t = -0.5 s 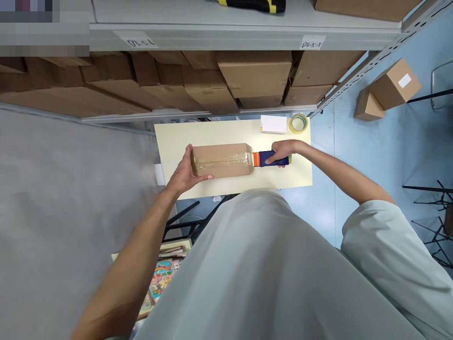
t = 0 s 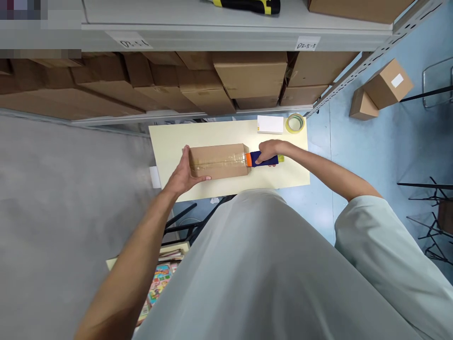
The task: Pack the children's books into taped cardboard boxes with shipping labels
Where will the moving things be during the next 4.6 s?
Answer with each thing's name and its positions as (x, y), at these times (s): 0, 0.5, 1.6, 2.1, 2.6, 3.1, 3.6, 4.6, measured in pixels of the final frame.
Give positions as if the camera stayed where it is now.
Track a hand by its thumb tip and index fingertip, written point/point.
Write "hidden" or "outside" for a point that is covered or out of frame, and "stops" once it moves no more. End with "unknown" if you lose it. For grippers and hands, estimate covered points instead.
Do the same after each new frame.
brown cardboard box: (218, 161) (219, 162) (215, 164) (208, 161) (215, 162) stops
orange and blue tape dispenser: (264, 159) (268, 167) outside outside stops
left hand: (213, 179)/(185, 145) (214, 180)/(186, 146) (207, 178)/(183, 146) (205, 168)/(182, 144) (192, 161)/(180, 152) (215, 171)/(209, 154) (217, 179)/(215, 161) (216, 177)/(213, 158)
right hand: (257, 166)/(264, 163) (264, 174)/(267, 170) outside (219, 162)/(232, 144) (240, 157)/(247, 149) (224, 166)/(224, 149) (224, 174)/(218, 158) (220, 172)/(217, 156)

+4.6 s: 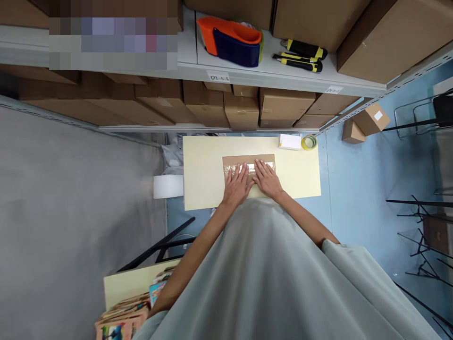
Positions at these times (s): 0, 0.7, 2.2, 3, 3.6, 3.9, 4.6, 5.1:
brown cardboard box: (249, 170) (250, 168) (255, 170) (258, 175) (257, 171) (257, 171) (257, 172) (260, 175)
left hand: (252, 182)/(249, 166) (237, 188)/(228, 176) unknown
right hand: (254, 178)/(252, 164) (272, 179)/(278, 166) (275, 188)/(276, 175) (280, 171)/(280, 178) (261, 183)/(257, 169) (270, 183)/(269, 167) (277, 186)/(284, 168) (282, 168)/(281, 170)

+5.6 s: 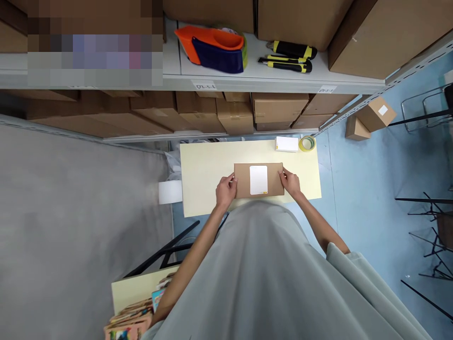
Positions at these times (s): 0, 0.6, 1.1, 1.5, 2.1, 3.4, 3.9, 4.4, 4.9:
white shipping label: hidden hidden (279, 144) (280, 144) (281, 144) (303, 143) (305, 147) (315, 159) (266, 180)
left hand: (235, 179)/(235, 174) (245, 164)/(240, 154) (275, 153)/(277, 134) (274, 151)/(277, 138) (277, 152)/(277, 137) (289, 149)/(295, 142) (290, 149)/(295, 142) (300, 149)/(300, 144) (261, 177)/(258, 174)
right hand: (280, 172)/(278, 169) (290, 157)/(290, 152) (285, 151)/(283, 141) (285, 151)/(282, 141) (287, 150)/(282, 141) (312, 142)/(310, 145) (314, 149)/(313, 153) (323, 159)/(319, 163) (282, 190)/(275, 187)

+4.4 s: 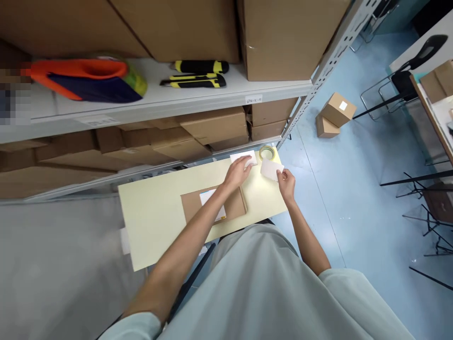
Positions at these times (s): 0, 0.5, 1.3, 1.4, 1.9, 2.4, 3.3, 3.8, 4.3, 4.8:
white shipping label: (271, 171) (201, 215) (163, 218) (163, 219) (171, 221) (178, 219) (180, 220) (183, 222) (157, 219) (139, 243)
white label backing paper: hidden hidden hidden hidden hidden hidden hidden (160, 224) (112, 222) outside
left hand: (252, 164)/(253, 158) (182, 217)/(193, 208) (147, 243)/(163, 233) (136, 242)/(153, 236) (137, 249)/(151, 242) (144, 247)/(158, 242) (169, 231)/(171, 229) (139, 229)/(144, 228) (67, 247)/(75, 244) (5, 251)/outside
right hand: (278, 169)/(277, 175) (227, 221)/(215, 220) (183, 208)/(198, 205) (180, 207)/(197, 202) (185, 202)/(200, 196) (195, 201)/(203, 195) (180, 224)/(192, 223) (193, 218)/(206, 218) (174, 224)/(192, 220) (123, 244)/(161, 234)

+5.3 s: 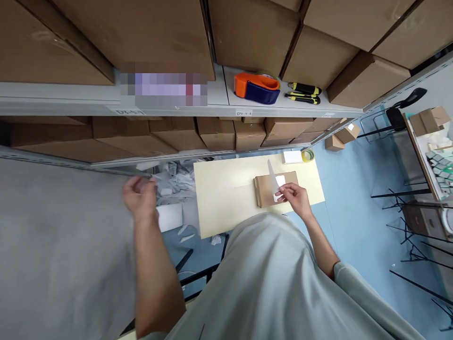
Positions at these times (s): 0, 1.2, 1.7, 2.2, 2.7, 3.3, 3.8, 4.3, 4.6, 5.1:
white shipping label: (274, 180) (295, 176) (299, 176) (296, 181) (297, 186) (299, 189) (296, 189) (292, 185) stops
right hand: (280, 187)/(280, 191) (302, 176)/(300, 179) (308, 176)/(306, 180) (307, 182)/(304, 186) (309, 187)/(305, 189) (310, 191)/(307, 193) (308, 192)/(304, 194) (308, 186)/(303, 186) (306, 185)/(303, 187) (304, 183)/(301, 185)

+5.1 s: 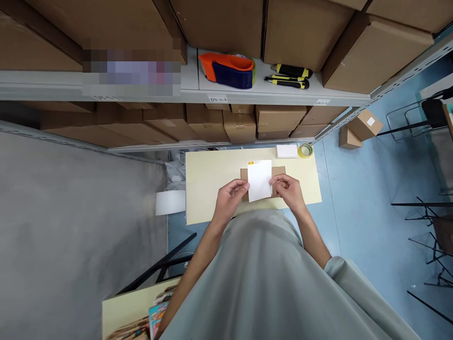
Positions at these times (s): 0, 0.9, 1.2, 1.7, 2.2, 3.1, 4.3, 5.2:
left hand: (251, 184)/(248, 187) (249, 183)/(248, 186) (250, 182)/(248, 186) (248, 178)/(247, 180) (247, 175)/(245, 174) (250, 178)/(248, 174) (255, 182)/(251, 178) (258, 180)/(256, 187)

